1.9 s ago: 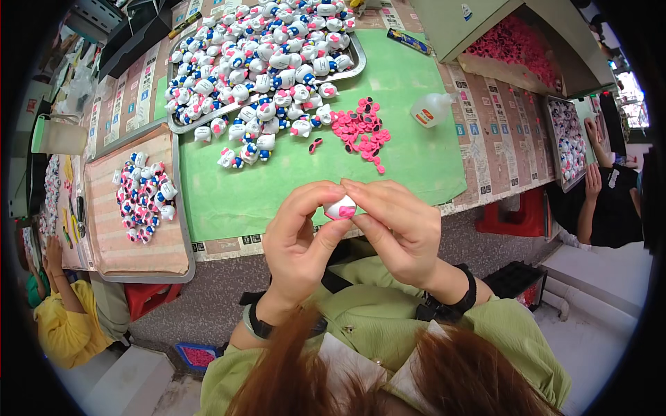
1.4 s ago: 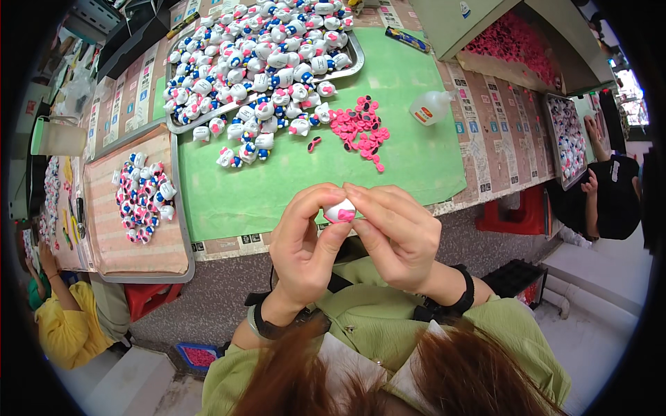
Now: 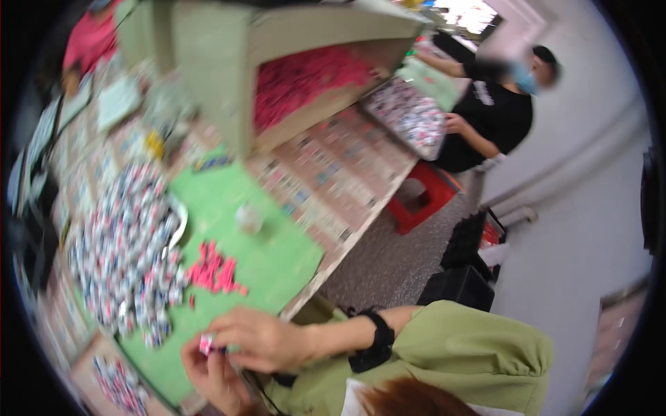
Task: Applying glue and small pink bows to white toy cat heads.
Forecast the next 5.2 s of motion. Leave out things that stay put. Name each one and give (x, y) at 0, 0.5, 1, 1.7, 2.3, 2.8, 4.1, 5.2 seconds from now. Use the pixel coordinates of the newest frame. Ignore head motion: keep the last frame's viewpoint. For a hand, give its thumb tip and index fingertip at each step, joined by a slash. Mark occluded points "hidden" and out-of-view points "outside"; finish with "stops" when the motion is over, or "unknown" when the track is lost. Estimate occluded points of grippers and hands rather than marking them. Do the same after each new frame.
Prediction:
white toy cat with pink bow: (208, 343) (220, 332) (227, 341) (238, 353) (234, 360) (235, 362) hidden hidden
left hand: (212, 349)/(197, 340) (207, 337)/(202, 322) (207, 336)/(209, 321) (221, 353)/(217, 338) (221, 359)/(224, 344) (222, 359)/(234, 352) (139, 373)/(121, 359) (180, 342)/(153, 326)
right hand: (234, 357)/(213, 340) (235, 349)/(223, 336) (238, 358)/(234, 349) (252, 359)/(254, 349) (249, 364)/(242, 354) (248, 373)/(246, 364) (265, 335)/(260, 329) (258, 237)/(266, 188)

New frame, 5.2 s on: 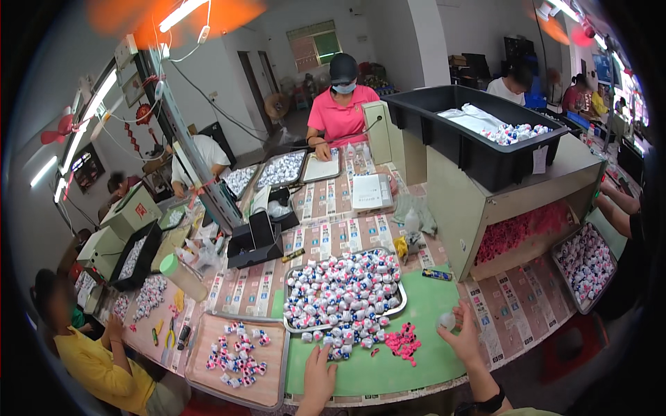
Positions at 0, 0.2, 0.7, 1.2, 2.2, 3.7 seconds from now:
white toy cat with blue body: (327, 353) (327, 354) (326, 362) (320, 366) (323, 364) (371, 378)
translucent plastic glue bottle: (447, 321) (448, 319) (452, 325) (449, 327) (449, 334) (414, 384)
left hand: (336, 366)/(328, 346) (333, 362)/(326, 348) (332, 363)/(326, 355) (331, 365)/(320, 355) (332, 365)/(323, 356) (373, 385)/(370, 367)
right hand: (439, 333)/(461, 302) (439, 326)/(454, 304) (443, 332)/(449, 322) (441, 333)/(448, 324) (439, 340)/(448, 331) (404, 398)/(422, 375)

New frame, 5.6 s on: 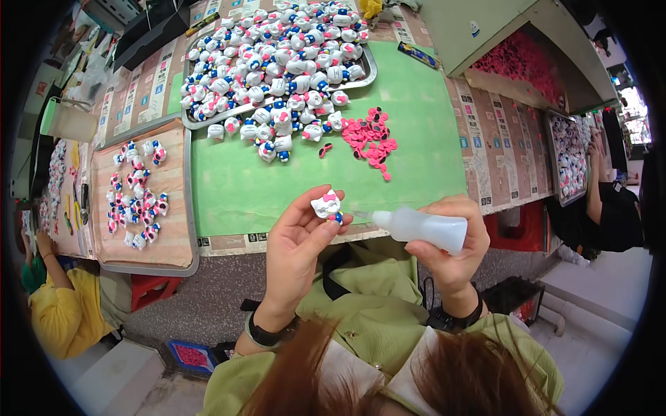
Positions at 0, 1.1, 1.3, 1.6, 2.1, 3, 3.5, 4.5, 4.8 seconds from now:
white toy cat with blue body: (328, 207) (334, 199) (365, 211) (360, 205) (359, 206) (355, 201) (371, 228) (356, 218) (357, 219)
translucent plastic glue bottle: (424, 228) (443, 129) stops
small pink and black bow piece: (386, 175) (378, 171) hidden hidden hidden (356, 202) (379, 229) (358, 222) (350, 212)
left hand: (332, 224)/(327, 187) (340, 218)/(338, 187) (368, 223)/(369, 190) (362, 225)/(365, 191) (362, 222)/(363, 187) (360, 217)/(358, 184) (366, 242)/(365, 214) (349, 232)/(352, 199) (333, 219)/(362, 203)
right hand: (400, 248)/(431, 212) (388, 178)/(391, 169) (377, 189)/(376, 179) (371, 187)/(372, 176) (380, 190)/(374, 174) (386, 221)/(370, 204) (380, 237)/(378, 215) (361, 245)/(368, 203) (355, 246)/(370, 205)

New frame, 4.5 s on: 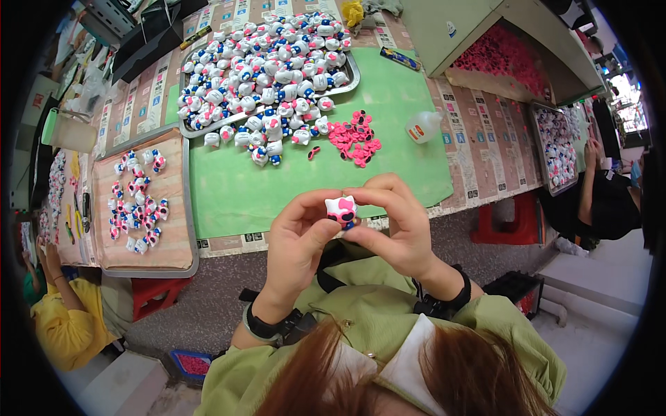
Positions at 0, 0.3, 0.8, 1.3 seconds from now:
white toy cat with blue body: (341, 211) (343, 212) (328, 213) hidden
left hand: (335, 223)/(338, 194) (320, 212)/(348, 198) (320, 212)/(329, 197) (192, 209)/(178, 197)
right hand: (347, 236)/(352, 196) (343, 238)/(353, 199) (341, 233)/(335, 198) (377, 233)/(373, 207)

